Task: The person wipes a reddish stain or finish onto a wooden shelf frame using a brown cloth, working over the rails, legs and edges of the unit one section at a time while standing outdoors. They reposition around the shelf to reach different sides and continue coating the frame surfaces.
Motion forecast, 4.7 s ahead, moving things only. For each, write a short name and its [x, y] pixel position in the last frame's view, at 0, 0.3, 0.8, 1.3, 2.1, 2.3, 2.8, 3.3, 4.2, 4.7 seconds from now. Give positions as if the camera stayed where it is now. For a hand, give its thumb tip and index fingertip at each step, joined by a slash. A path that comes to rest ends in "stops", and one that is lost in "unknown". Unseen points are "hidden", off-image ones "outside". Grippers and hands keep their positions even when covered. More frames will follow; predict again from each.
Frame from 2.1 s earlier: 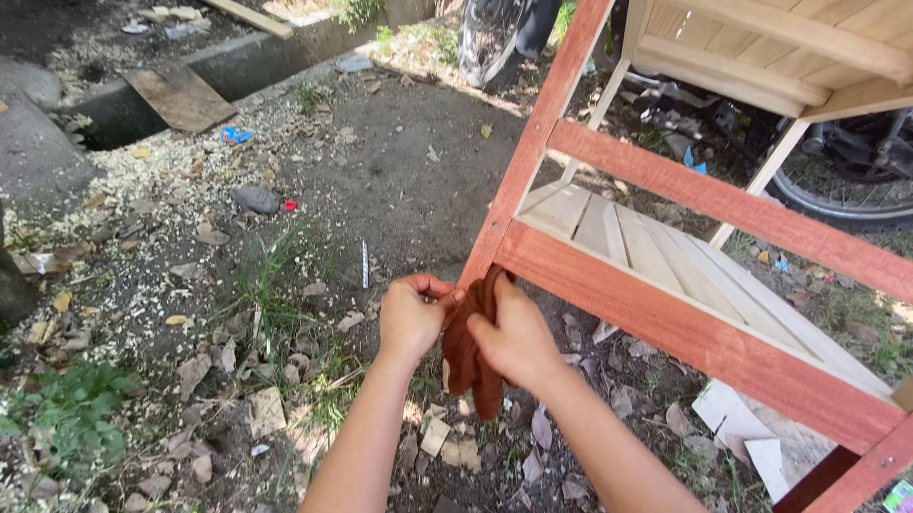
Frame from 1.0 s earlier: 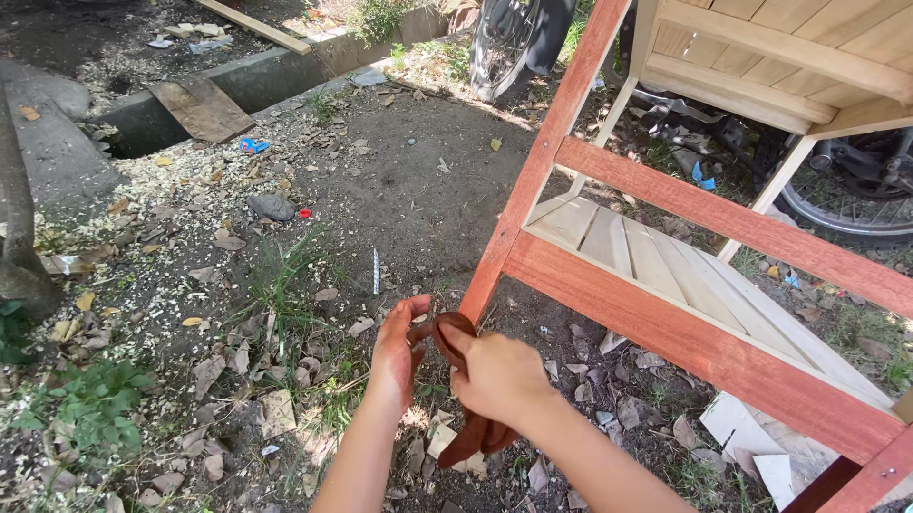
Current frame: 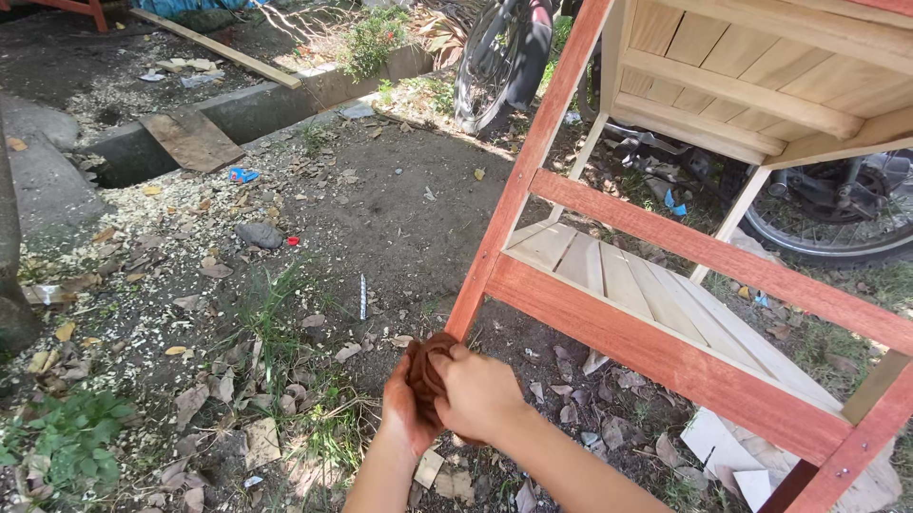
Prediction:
brown cloth: [429, 372] [449, 282] [517, 217] [516, 223] [517, 226] [519, 227] [511, 231] [507, 238] [520, 227] [515, 230]
left hand: [405, 357]/[443, 346] [388, 268]/[379, 262] [530, 238]/[505, 219] [521, 236]/[501, 231] [518, 235]/[493, 235] [517, 241]/[496, 241] [507, 235]/[488, 227] [508, 232]/[486, 226] [519, 238]/[491, 232] [513, 236]/[484, 201]
right hand: [447, 399]/[440, 356] [483, 256]/[489, 203] [607, 185]/[600, 168] [628, 180]/[631, 157] [618, 187]/[626, 171] [618, 189]/[629, 172] [591, 196]/[600, 177] [585, 204]/[595, 191] [593, 195]/[600, 190] [592, 194]/[600, 192]

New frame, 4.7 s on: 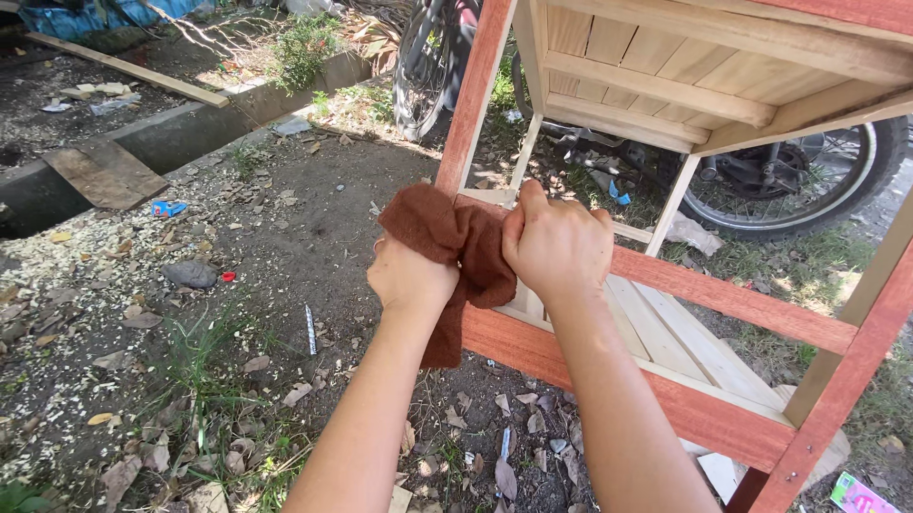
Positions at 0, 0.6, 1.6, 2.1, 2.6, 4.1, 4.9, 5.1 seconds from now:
brown cloth: [454, 249] [450, 256] [278, 343] [337, 331] [363, 364] [373, 392] [425, 381] [554, 432]
left hand: [451, 256]/[417, 222] [453, 279]/[394, 229] [297, 307]/[270, 295] [324, 241]/[305, 230] [438, 299]/[433, 282] [397, 314]/[403, 274] [502, 340]/[518, 307] [552, 342]/[548, 316]
right hand: [523, 208]/[530, 204] [520, 208]/[530, 210] [521, 206]/[530, 204] [519, 206]/[530, 207] [517, 209]/[528, 203] [513, 209]/[524, 206] [514, 207]/[526, 199] [558, 219]/[546, 175]

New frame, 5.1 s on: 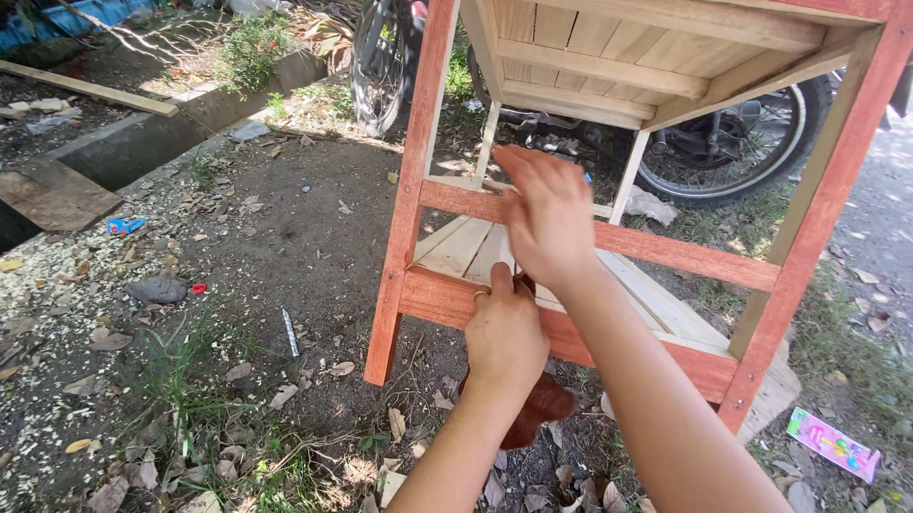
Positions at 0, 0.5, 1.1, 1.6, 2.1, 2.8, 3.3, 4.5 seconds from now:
brown cloth: [534, 396] [496, 386] [513, 393] [571, 437] [527, 411] [454, 361] [449, 352] [690, 415]
left hand: [525, 314]/[520, 291] [521, 304]/[515, 290] [488, 374]/[486, 342] [470, 403]/[485, 413] [447, 429]/[439, 421] [401, 363]/[434, 403] [391, 357]/[427, 367] [375, 341]/[404, 379]
right hand: [519, 197]/[505, 157] [524, 361]/[546, 334] [511, 405]/[518, 353] [638, 366]/[579, 366] [507, 422]/[527, 359] [475, 387]/[471, 360] [439, 375]/[448, 367] [671, 423]/[670, 399]

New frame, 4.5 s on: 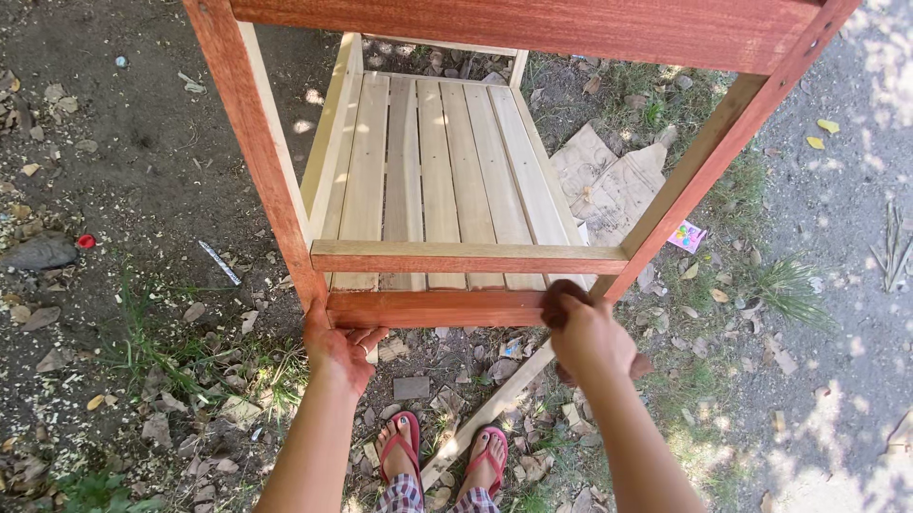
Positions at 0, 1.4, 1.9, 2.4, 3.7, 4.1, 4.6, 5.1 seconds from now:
brown cloth: [565, 311] [562, 330] [549, 329] [566, 351] [493, 316] [572, 344] [578, 372] [569, 367]
left hand: [315, 301]/[351, 307] [489, 316]/[487, 331] [488, 300]/[483, 307] [491, 304]/[489, 315] [447, 295]/[486, 303] [463, 300]/[479, 315] stops
right hand: [551, 322]/[554, 297] [557, 331]/[567, 300] [543, 347]/[547, 309] [564, 351]/[571, 311] [493, 334]/[487, 300] [556, 312]/[565, 288] [567, 339]/[574, 301] [567, 342]/[579, 334]

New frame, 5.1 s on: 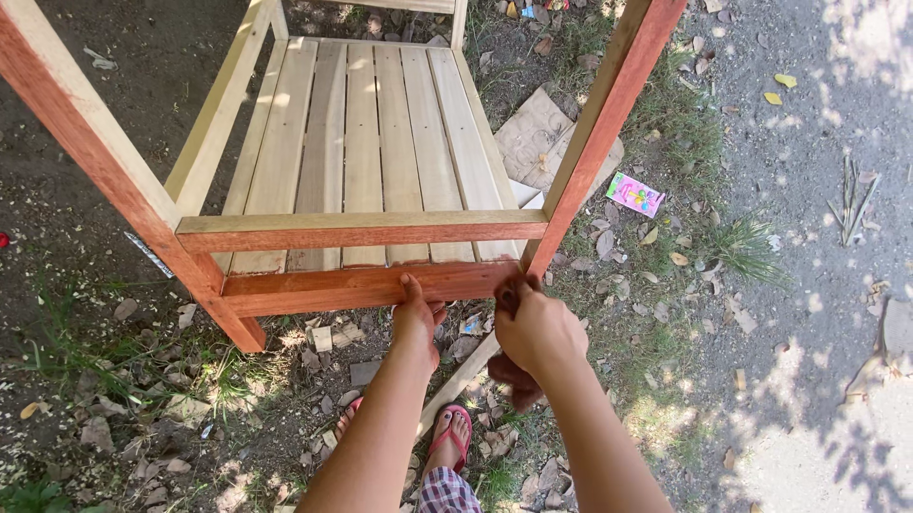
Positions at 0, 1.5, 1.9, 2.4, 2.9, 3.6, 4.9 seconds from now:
brown cloth: [512, 339] [511, 335] [490, 315] [481, 306] [456, 313] [472, 327] [491, 316]
left hand: [404, 275]/[430, 293] [519, 385]/[515, 348] [502, 345]/[494, 329] [490, 336]/[479, 316] [452, 318]/[432, 292] [464, 328]/[439, 292] [487, 321]/[446, 288]
right hand: [507, 314]/[523, 305] [510, 304]/[527, 265] [493, 293]/[513, 261] [492, 276]/[511, 268] [472, 301]/[481, 261] [498, 305]/[530, 267] [519, 291]/[533, 241]

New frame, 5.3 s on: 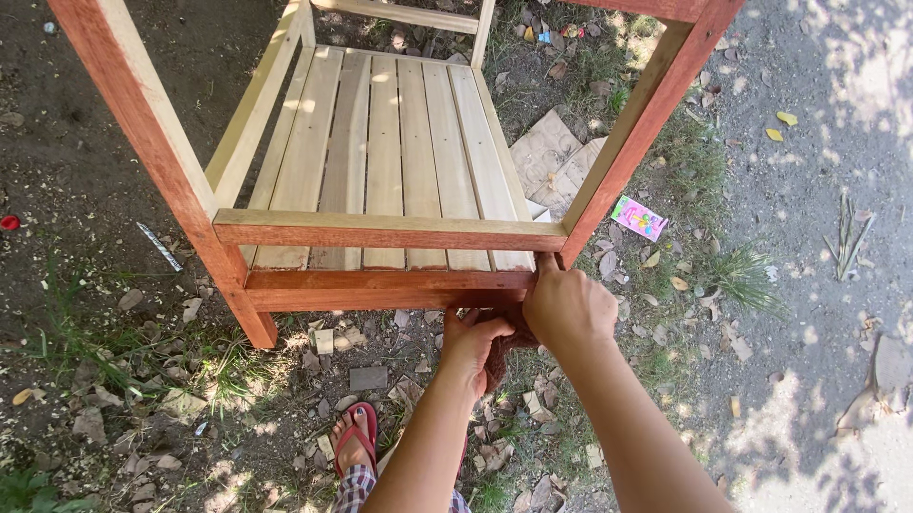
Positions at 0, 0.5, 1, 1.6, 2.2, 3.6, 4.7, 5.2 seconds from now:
brown cloth: [511, 325] [510, 319] [502, 331] [506, 331] [494, 337] [255, 243] [453, 256] [536, 257]
left hand: [510, 327]/[469, 295] [515, 328]/[476, 302] [497, 328]/[480, 306] [496, 339]/[478, 311] [478, 341]/[467, 313] [243, 266]/[226, 257] [444, 263]/[443, 258] [525, 280]/[529, 265]
right hand: [530, 292]/[545, 254] [546, 280]/[550, 264] [520, 302]/[529, 256] [532, 308]/[542, 257] [524, 311]/[538, 264] [278, 270]/[280, 181] [474, 264]/[458, 219] [551, 273]/[548, 223]

